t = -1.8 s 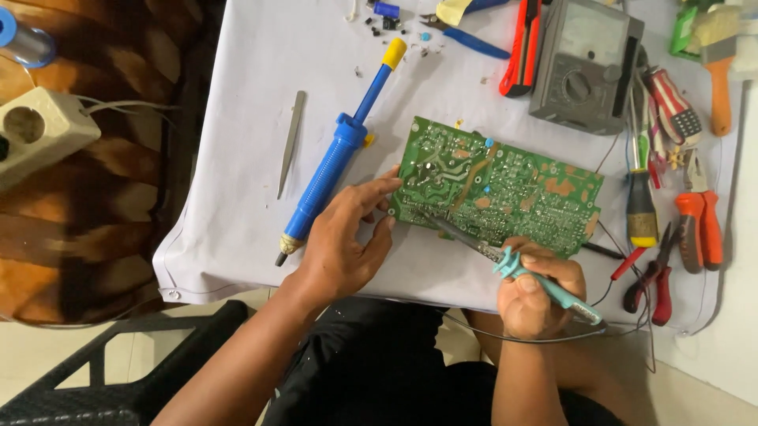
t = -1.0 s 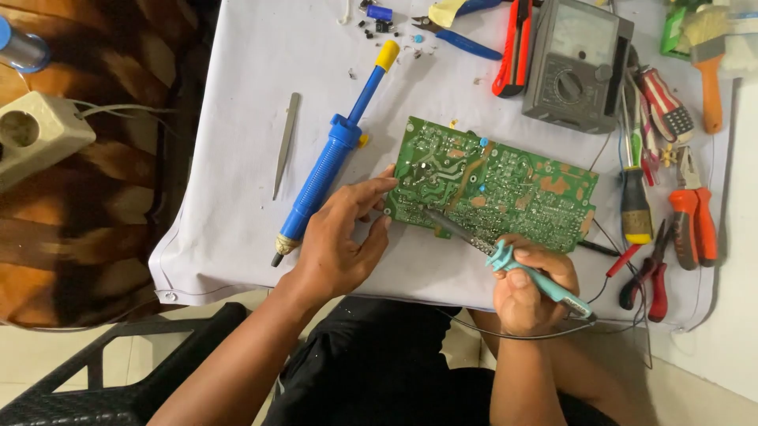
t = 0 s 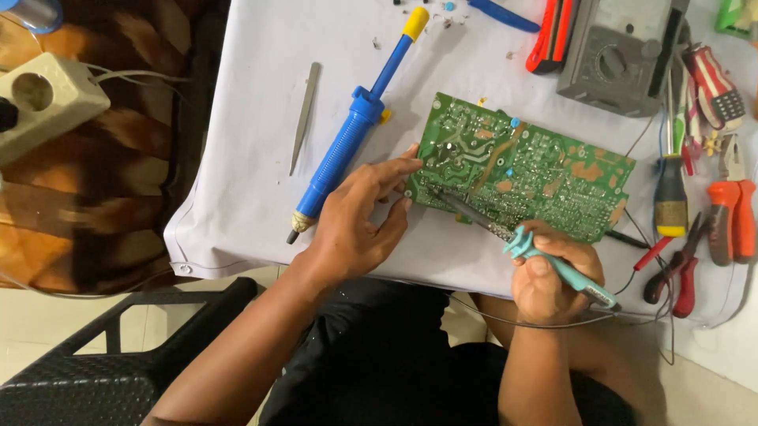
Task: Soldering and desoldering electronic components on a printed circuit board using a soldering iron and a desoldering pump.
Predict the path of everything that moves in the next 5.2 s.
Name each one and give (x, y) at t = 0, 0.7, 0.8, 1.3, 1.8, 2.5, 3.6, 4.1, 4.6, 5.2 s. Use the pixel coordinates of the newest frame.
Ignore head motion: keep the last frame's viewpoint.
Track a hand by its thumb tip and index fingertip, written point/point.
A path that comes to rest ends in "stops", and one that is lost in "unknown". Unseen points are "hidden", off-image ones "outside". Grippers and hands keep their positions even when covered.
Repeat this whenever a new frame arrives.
teal soldering iron: (522, 245) (522, 241) (521, 245) (523, 244) (519, 241) (518, 246) (523, 247) (528, 252) (545, 249) (551, 243)
long green circuit board: (519, 169) (520, 171) (521, 171) (517, 175) (522, 172) (521, 172) (521, 173) (524, 174) (523, 176) (533, 185)
left hand: (405, 199)/(417, 162) (407, 200)/(420, 167) (405, 204)/(417, 169) (404, 207)/(419, 174) (405, 204)/(420, 169) (406, 204)/(422, 169) (408, 204)/(423, 167) (408, 208)/(425, 172) (412, 200)/(402, 169) (433, 209)/(415, 172)
right hand: (537, 259)/(542, 248) (535, 252)/(539, 239) (535, 258)/(538, 246) (536, 256)/(540, 245) (530, 253)/(534, 241) (528, 260)/(535, 249) (535, 260)/(539, 248) (540, 267)/(543, 253) (562, 265)/(564, 251) (569, 256)/(568, 240)

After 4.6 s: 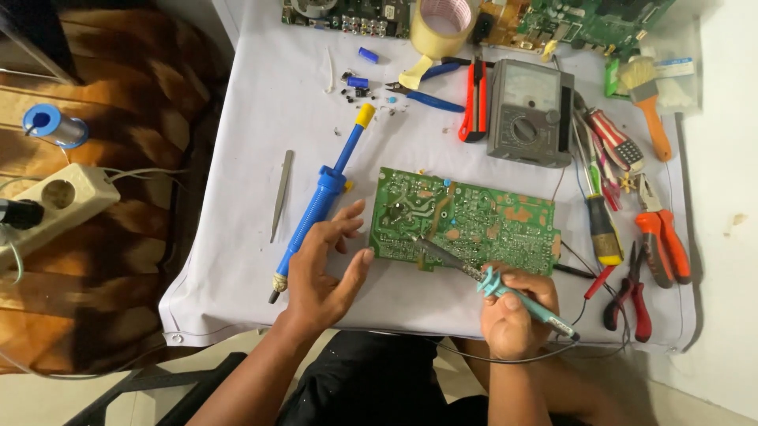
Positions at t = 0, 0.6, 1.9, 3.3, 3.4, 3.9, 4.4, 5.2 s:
long green circuit board: (464, 224) (474, 230) (483, 237) stops
left hand: (367, 251)/(359, 227) (390, 258)/(371, 229) (401, 236)/(401, 220) (387, 233)/(399, 231) (389, 229)/(402, 228) (392, 227)/(411, 222) (395, 230)/(398, 226) (399, 230)/(402, 225)
right hand: (507, 297)/(509, 285) (517, 289)/(515, 275) (507, 289)/(505, 277) (498, 297)/(495, 284) (501, 290)/(497, 277) (501, 294)/(497, 283) (502, 298)/(496, 286) (491, 298)/(486, 285)

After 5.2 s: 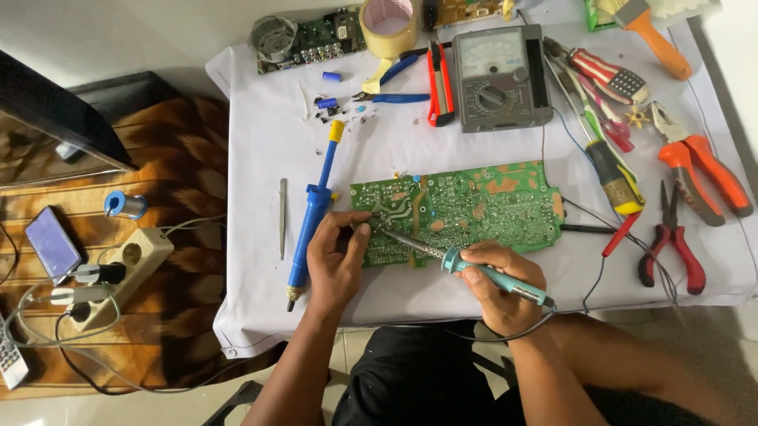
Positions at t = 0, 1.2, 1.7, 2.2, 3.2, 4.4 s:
teal soldering iron: (455, 262) (458, 261) (458, 261) (458, 261) (459, 259) (471, 260)
right hand: (465, 270)/(462, 259) (471, 268)/(467, 259) (471, 268)/(468, 259) (470, 265)/(467, 259) (472, 264)/(468, 257) (489, 267)/(485, 258)

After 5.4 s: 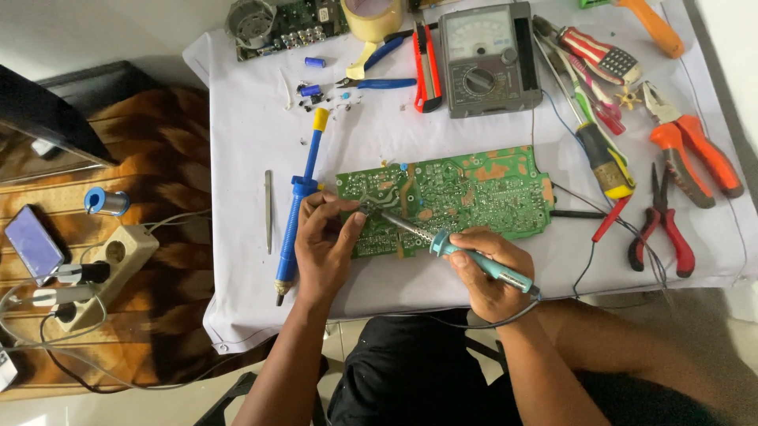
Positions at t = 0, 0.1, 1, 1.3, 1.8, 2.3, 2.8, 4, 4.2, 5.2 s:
teal soldering iron: (445, 245) (446, 246) (446, 245) (455, 243) (460, 306) outside (346, 415) (459, 270) (457, 269) (474, 252)
small round black component: hidden hidden hidden hidden hidden (217, 245) (198, 314) (308, 228) (304, 210) (308, 200)
left hand: (360, 214)/(356, 206) (359, 214)/(357, 207) (336, 211)/(337, 208) (333, 215)/(330, 210) (316, 218)/(317, 212) (220, 259)/(201, 255) (200, 322)/(190, 319) (304, 240)/(307, 226) (307, 240)/(307, 220) (327, 235)/(314, 221)
right hand: (457, 253)/(454, 243) (457, 254)/(454, 245) (458, 253)/(455, 244) (471, 252)/(468, 241) (480, 319)/(478, 305) outside (362, 420)/(357, 408) (475, 278)/(478, 271) (474, 278)/(476, 271) (489, 259)/(490, 250)

